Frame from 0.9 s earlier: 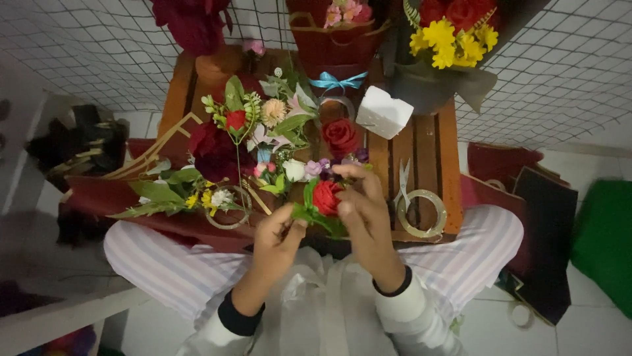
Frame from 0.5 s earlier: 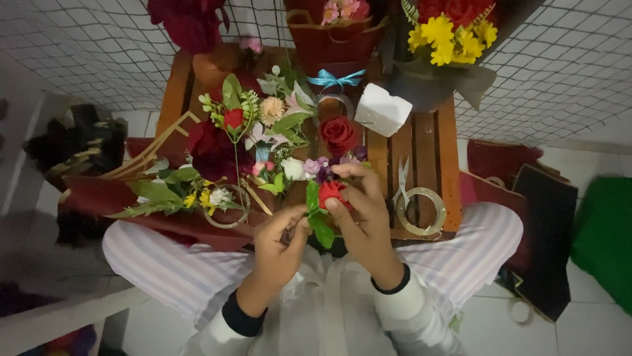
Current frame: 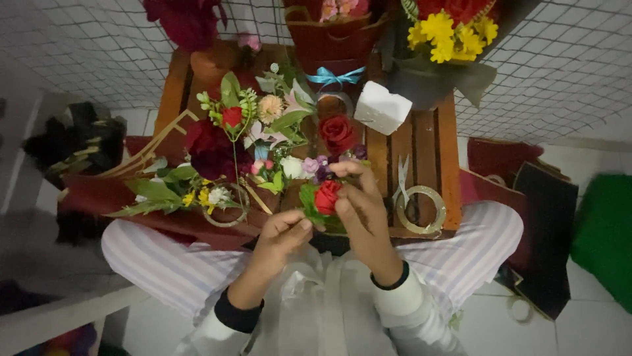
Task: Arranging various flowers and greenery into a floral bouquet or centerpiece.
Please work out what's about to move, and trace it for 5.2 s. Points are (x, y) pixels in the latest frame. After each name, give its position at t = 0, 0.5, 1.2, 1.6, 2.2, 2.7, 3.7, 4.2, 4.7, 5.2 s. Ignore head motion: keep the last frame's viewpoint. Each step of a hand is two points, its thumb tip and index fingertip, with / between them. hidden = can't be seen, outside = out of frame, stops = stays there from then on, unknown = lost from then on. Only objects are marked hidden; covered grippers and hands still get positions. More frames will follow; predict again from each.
red artificial rose with green leaves: (323, 202) (325, 204) (325, 206) (329, 208) (324, 200) (325, 202) (322, 217) (327, 210) stops
left hand: (313, 217)/(304, 237) (306, 221)/(313, 231) (304, 221)/(308, 235) (308, 222)/(310, 239) (305, 219)/(312, 230) (306, 218)/(311, 224) (306, 228)/(308, 233) (306, 224)/(309, 227) (311, 222)/(316, 229) (310, 225)/(306, 236)
right hand: (339, 191)/(343, 212) (312, 206)/(325, 213) (333, 191)/(338, 220) (350, 184)/(332, 174) (322, 203)/(337, 214) (357, 200)/(339, 212) (334, 227)/(341, 222) (323, 221)/(344, 219) (348, 197)/(344, 222) (332, 216)/(339, 214)

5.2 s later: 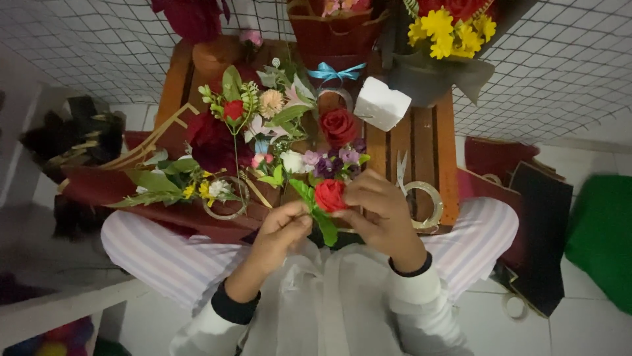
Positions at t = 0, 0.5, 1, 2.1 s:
left hand: (310, 218)/(306, 229) (314, 217)/(313, 228) (310, 212)/(314, 223) (299, 210)/(314, 212)
right hand: (333, 208)/(339, 207) (354, 189)/(343, 192) (322, 194)/(334, 190) (326, 187)/(330, 207)

